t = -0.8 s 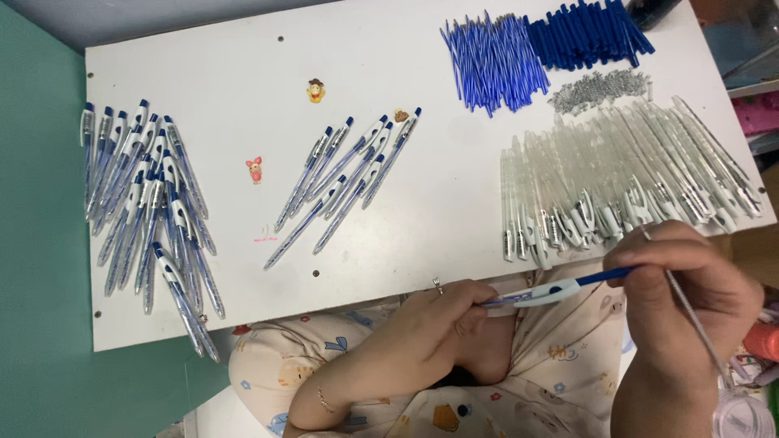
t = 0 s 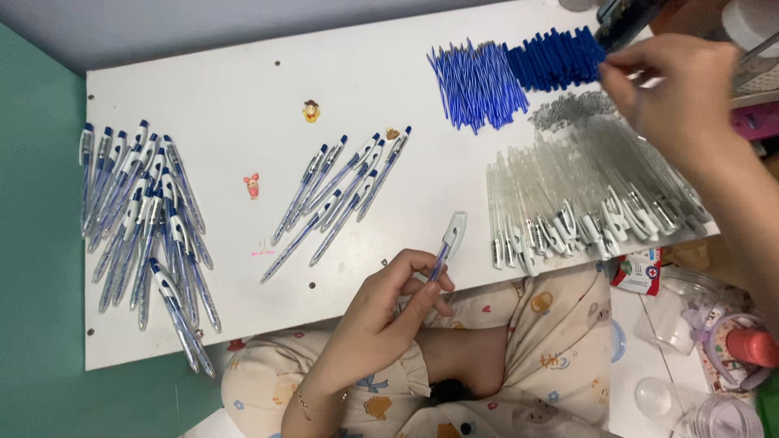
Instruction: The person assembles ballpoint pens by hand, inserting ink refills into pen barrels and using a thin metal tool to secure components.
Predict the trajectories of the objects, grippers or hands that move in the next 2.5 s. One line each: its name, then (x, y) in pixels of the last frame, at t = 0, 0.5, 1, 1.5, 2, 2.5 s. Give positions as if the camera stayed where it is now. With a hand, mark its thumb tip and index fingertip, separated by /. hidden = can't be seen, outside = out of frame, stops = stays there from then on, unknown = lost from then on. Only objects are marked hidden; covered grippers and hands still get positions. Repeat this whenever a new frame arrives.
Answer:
clear pen barrel with white clip: (444, 252) (444, 254) (437, 263) (536, 275) (552, 261) (670, 280)
blue plastic pen plunger: (599, 128) (603, 69) hidden hidden hidden hidden
thin metal rod tool: (614, 143) (596, 88) (537, 327) (668, 320) (644, 307) hidden
blue ink refill: (438, 266) (438, 265) (464, 274) (526, 276) (532, 270) (519, 276)
left hand: (436, 286)/(443, 282) (432, 283)/(437, 273) (460, 279)/(424, 229) (463, 277)/(485, 269) (480, 293)/(503, 291) (485, 296)/(501, 297)
right hand: (607, 63)/(609, 65) (576, 60)/(581, 55) (486, 302)/(480, 255) (570, 281)/(587, 259) (578, 252)/(577, 248) (664, 231)/(686, 220)

